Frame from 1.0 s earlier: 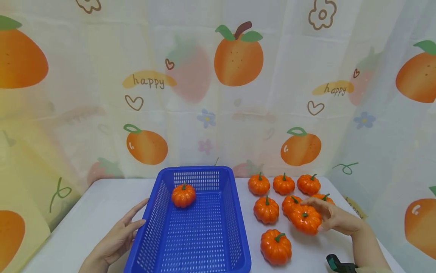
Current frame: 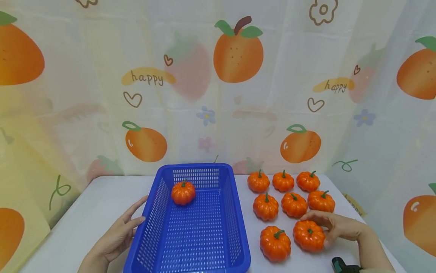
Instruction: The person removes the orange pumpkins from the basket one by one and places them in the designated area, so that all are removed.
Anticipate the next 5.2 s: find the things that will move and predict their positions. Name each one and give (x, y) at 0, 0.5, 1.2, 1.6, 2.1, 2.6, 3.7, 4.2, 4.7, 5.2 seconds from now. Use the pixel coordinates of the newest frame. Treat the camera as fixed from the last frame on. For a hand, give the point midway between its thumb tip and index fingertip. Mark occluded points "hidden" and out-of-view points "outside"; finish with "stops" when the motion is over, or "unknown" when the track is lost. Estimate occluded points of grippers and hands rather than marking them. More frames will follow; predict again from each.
right hand: (307, 230) (307, 229) (304, 214) (292, 204) (264, 179) (235, 159) (178, 154) (174, 171) (174, 183) (174, 192)

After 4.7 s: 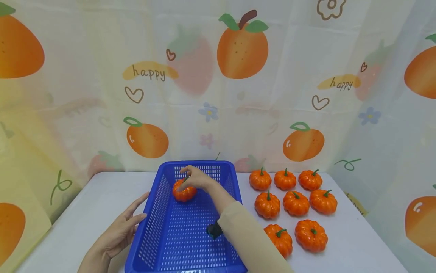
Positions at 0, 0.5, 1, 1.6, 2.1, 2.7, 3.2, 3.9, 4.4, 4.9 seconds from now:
small orange pumpkin: (184, 190) (182, 192) (179, 196) (177, 199) (177, 187) (176, 167) (185, 152) (218, 135) (253, 142) (287, 157)
right hand: (175, 180) (175, 189) (175, 195) (175, 198) (173, 186) (171, 163) (180, 148) (215, 133) (250, 140) (283, 154)

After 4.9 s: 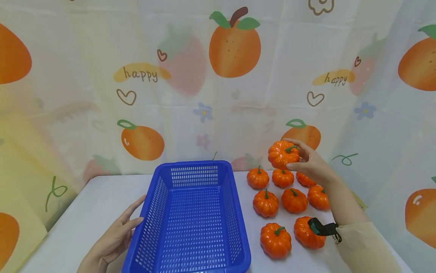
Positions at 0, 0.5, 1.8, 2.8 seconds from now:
small orange pumpkin: (283, 155) (309, 171) (340, 224) (341, 227)
right hand: (279, 152) (305, 167) (336, 217) (337, 221)

